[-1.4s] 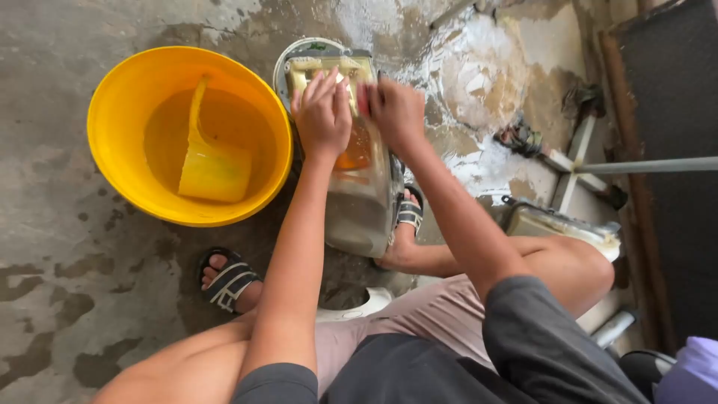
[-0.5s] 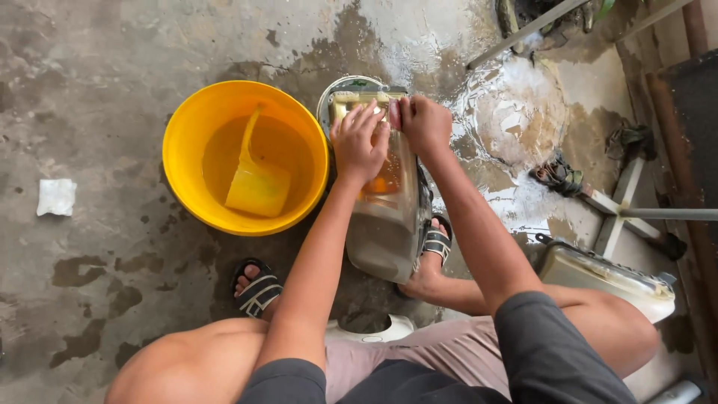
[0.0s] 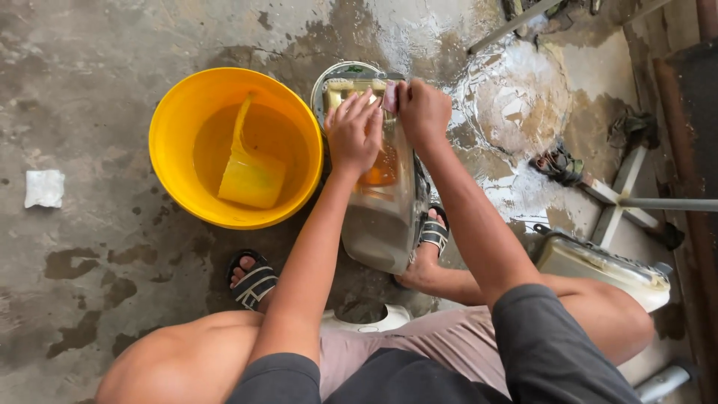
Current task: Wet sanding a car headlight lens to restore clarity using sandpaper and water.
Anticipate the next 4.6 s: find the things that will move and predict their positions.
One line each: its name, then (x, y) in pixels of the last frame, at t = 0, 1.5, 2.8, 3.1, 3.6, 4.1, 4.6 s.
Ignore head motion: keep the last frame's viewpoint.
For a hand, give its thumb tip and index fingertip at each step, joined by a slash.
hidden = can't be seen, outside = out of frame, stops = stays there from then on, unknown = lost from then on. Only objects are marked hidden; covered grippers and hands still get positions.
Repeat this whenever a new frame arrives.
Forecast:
dark red sandpaper piece: (389, 97) (395, 133) (393, 166) (387, 114) (390, 115) (393, 120) (394, 124)
left hand: (380, 109)/(382, 101) (371, 108)/(377, 99) stops
right hand: (401, 84)/(415, 102) (400, 121)/(414, 138) (404, 153)/(411, 173) (396, 97)/(403, 122) (396, 103)/(410, 122) (399, 108)/(413, 128) (401, 111)/(412, 131)

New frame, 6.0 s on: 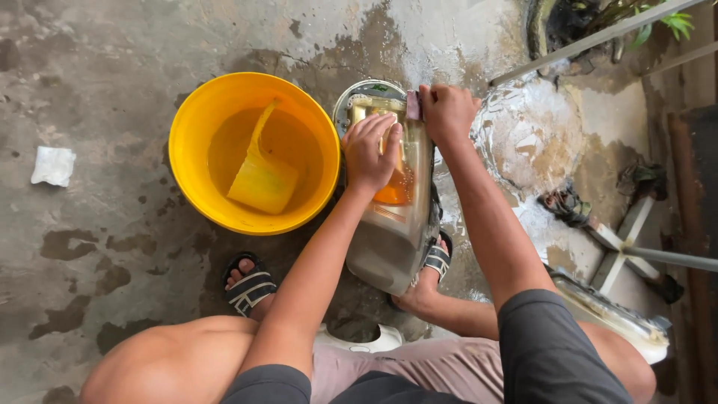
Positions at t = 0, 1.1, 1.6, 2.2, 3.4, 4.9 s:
dark red sandpaper piece: (413, 104) (411, 114) (409, 116) (408, 141) (407, 106) (412, 119)
left hand: (400, 126)/(396, 118) (392, 128)/(393, 114) (394, 128)/(392, 112) (391, 129)/(388, 111) (387, 134)/(387, 117) (390, 136)/(392, 123)
right hand: (419, 88)/(433, 105) (422, 98)/(430, 118) (421, 97)/(423, 119) (417, 125)/(422, 149) (421, 87)/(425, 105) (426, 100)/(427, 124)

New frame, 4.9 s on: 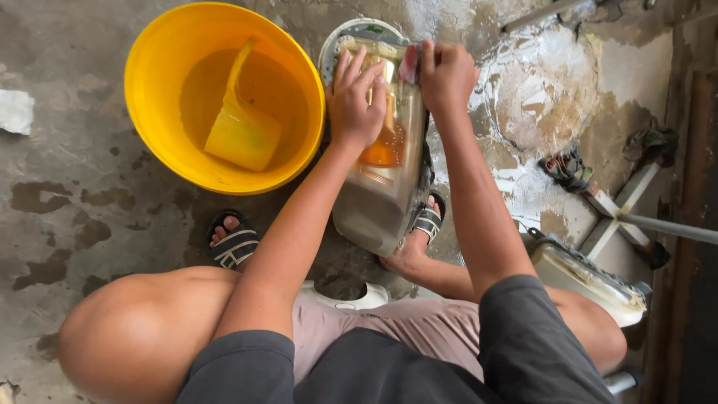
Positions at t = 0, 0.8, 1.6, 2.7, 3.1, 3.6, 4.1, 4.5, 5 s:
dark red sandpaper piece: (409, 63) (415, 99) (412, 80) (413, 106) (415, 91) (418, 130) (414, 149) (416, 122) (406, 150)
right hand: (426, 40)/(425, 70) (430, 75)/(424, 106) (421, 68)/(429, 92) (421, 89)/(428, 114) (426, 70)/(428, 93) (432, 115)/(436, 131) (428, 134)/(428, 147) (429, 104)/(436, 124) (416, 130)/(421, 152)

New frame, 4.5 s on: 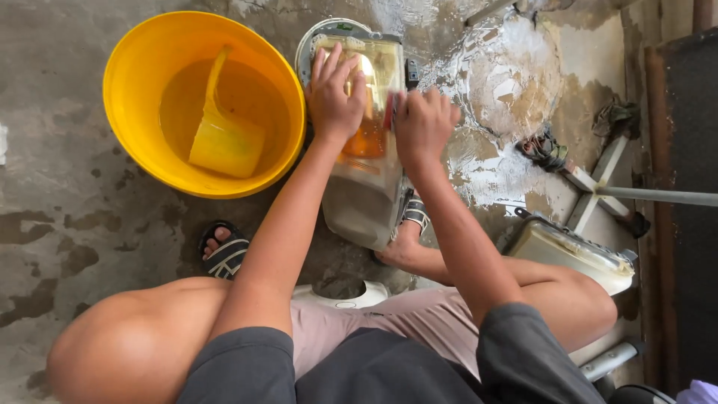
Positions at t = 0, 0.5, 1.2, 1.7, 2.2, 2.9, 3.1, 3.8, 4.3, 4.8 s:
dark red sandpaper piece: (390, 111) (384, 140) (381, 76) (384, 64) (387, 70) (387, 127) (379, 59) (386, 120) (382, 116) (383, 100)
right hand: (400, 92)/(410, 111) (392, 119)/(399, 141) (389, 52)/(393, 81) (393, 41)/(394, 68) (395, 48)/(403, 79) (398, 105)/(405, 133) (390, 35)/(396, 55) (395, 103)/(406, 128) (392, 96)/(404, 124) (391, 78)/(397, 105)

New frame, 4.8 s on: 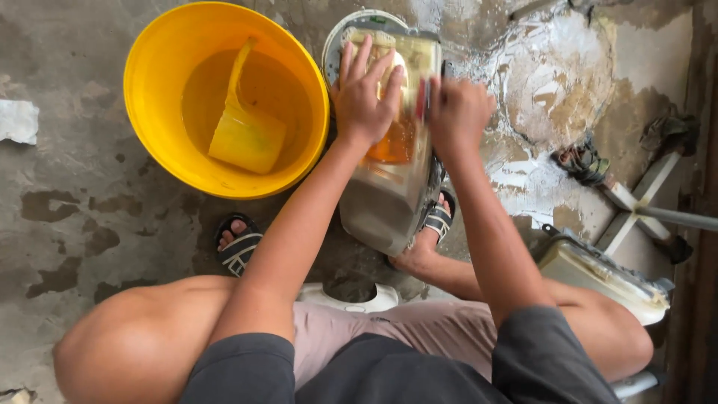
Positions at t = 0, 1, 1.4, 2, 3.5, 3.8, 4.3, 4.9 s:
dark red sandpaper piece: (422, 100) (422, 59) (419, 49) (421, 45) (422, 199) (446, 159) (434, 101) (390, 99)
car headlight with amber indicator: (388, 143) (388, 139) (387, 139) (389, 143) (390, 156) (400, 153) (410, 156) (378, 151)
left hand: (402, 72)/(396, 53) (400, 66)/(392, 46) (399, 66)/(393, 46) (403, 68)/(396, 49) (395, 72)/(394, 57) (410, 90)/(403, 56) (425, 114)/(422, 74) (396, 117)/(397, 86)
right hand: (433, 77)/(435, 107) (438, 33)/(433, 69) (440, 25)/(433, 57) (439, 15)/(436, 48) (438, 186)/(444, 201) (459, 160)/(470, 163) (439, 106)/(442, 99) (429, 75)/(416, 89)

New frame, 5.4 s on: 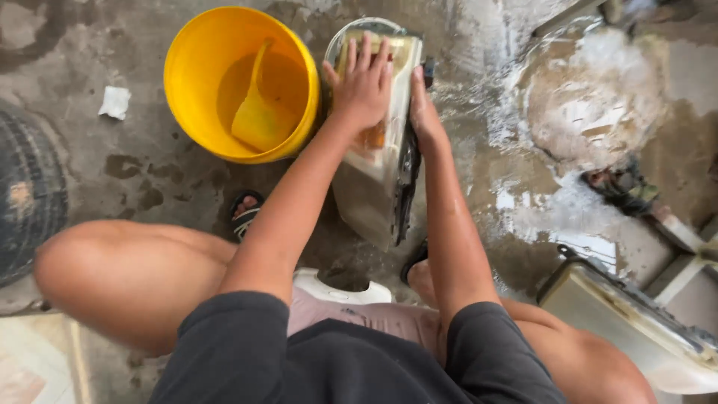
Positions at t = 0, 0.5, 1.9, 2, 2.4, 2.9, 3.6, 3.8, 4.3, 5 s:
dark red sandpaper piece: (375, 91) (369, 83) (374, 99) (379, 66) (375, 77) (376, 102) hidden hidden hidden hidden
car headlight with amber indicator: (377, 137) (375, 141) (375, 128) (372, 125) (370, 130) (372, 126) (375, 122) (374, 125) stops
left hand: (389, 66)/(387, 39) (397, 97)/(398, 61) (397, 118)/(400, 82) (400, 82)/(404, 49) (395, 96)/(394, 59) (398, 119)/(403, 82) (393, 149)/(393, 113) (395, 134)/(398, 97) (404, 69)/(399, 36) (406, 75)/(404, 40)
right hand: (419, 71)/(413, 66) (419, 65)/(405, 63) (419, 48)/(414, 58) (419, 45)/(414, 55) (419, 46)/(423, 55) (421, 47)/(419, 57) (424, 44)/(417, 54) (423, 49)/(419, 59) stops

